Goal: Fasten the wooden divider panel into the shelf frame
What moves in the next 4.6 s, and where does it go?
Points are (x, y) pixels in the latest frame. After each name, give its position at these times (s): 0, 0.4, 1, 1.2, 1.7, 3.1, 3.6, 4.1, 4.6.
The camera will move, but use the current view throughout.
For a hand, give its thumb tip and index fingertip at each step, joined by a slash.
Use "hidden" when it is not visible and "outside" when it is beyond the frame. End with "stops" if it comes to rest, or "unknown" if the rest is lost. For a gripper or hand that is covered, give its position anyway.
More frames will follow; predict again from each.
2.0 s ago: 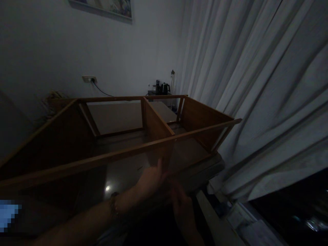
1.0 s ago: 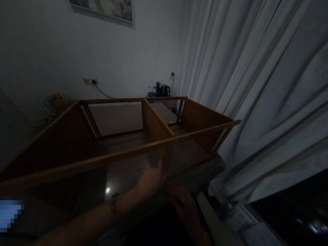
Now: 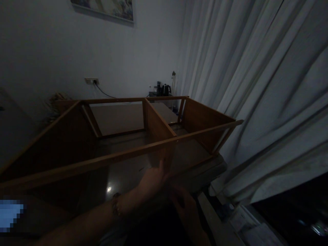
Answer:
right hand: (174, 196)/(173, 188) (177, 189)/(178, 180) (172, 198)/(170, 193) (173, 195)/(171, 186) (180, 191)/(178, 184) (173, 194)/(167, 191) (174, 198)/(172, 188) (174, 194)/(173, 188) (175, 193)/(173, 188)

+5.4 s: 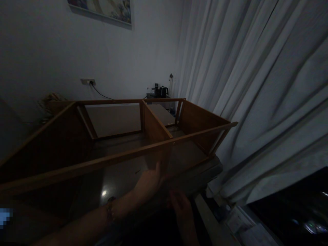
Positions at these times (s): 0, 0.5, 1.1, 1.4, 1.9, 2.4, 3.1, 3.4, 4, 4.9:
right hand: (172, 194)/(170, 194) (170, 198)/(169, 193) (171, 198)/(171, 190) (174, 194)/(171, 193) (172, 199)/(170, 191) (177, 192)/(171, 194) (173, 201)/(169, 192) (172, 197)/(172, 188) (172, 197)/(171, 189) (170, 200)/(170, 190)

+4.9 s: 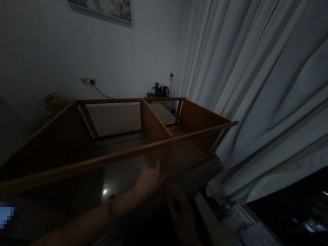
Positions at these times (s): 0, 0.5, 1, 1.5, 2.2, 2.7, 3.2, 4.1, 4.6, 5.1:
right hand: (170, 199)/(170, 189) (171, 195)/(171, 188) (172, 195)/(173, 188) (174, 194)/(174, 187) (171, 196)/(172, 189) (176, 191)/(173, 187) (173, 198)/(172, 191) (169, 198)/(169, 188) (173, 192)/(170, 189) (174, 196)/(173, 190)

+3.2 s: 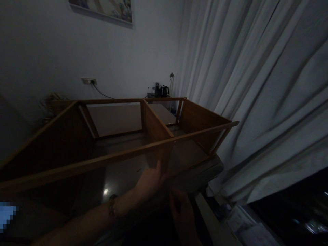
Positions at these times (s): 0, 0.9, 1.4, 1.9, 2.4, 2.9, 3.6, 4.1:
right hand: (173, 198)/(172, 191) (169, 198)/(170, 188) (174, 192)/(171, 189) (174, 196)/(173, 189) (176, 191)/(174, 188) (173, 197)/(172, 190) (177, 192)/(176, 188) (174, 198)/(173, 191)

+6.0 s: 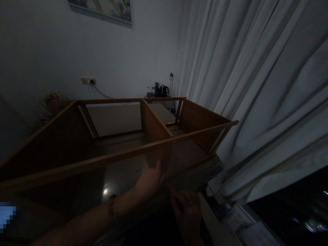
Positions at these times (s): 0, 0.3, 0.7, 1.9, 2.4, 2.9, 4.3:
right hand: (175, 197)/(171, 191) (175, 199)/(171, 190) (172, 194)/(170, 193) (174, 191)/(170, 190) (173, 193)/(171, 192) (171, 197)/(171, 198) (168, 201)/(165, 196)

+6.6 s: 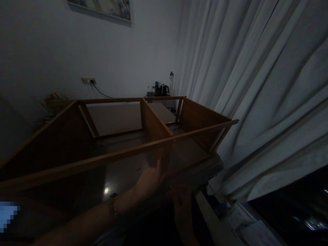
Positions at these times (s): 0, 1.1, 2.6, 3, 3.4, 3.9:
right hand: (175, 190)/(175, 188) (178, 188)/(177, 182) (169, 196)/(168, 193) (168, 201)/(164, 193) (169, 197)/(166, 195) (178, 187)/(175, 183)

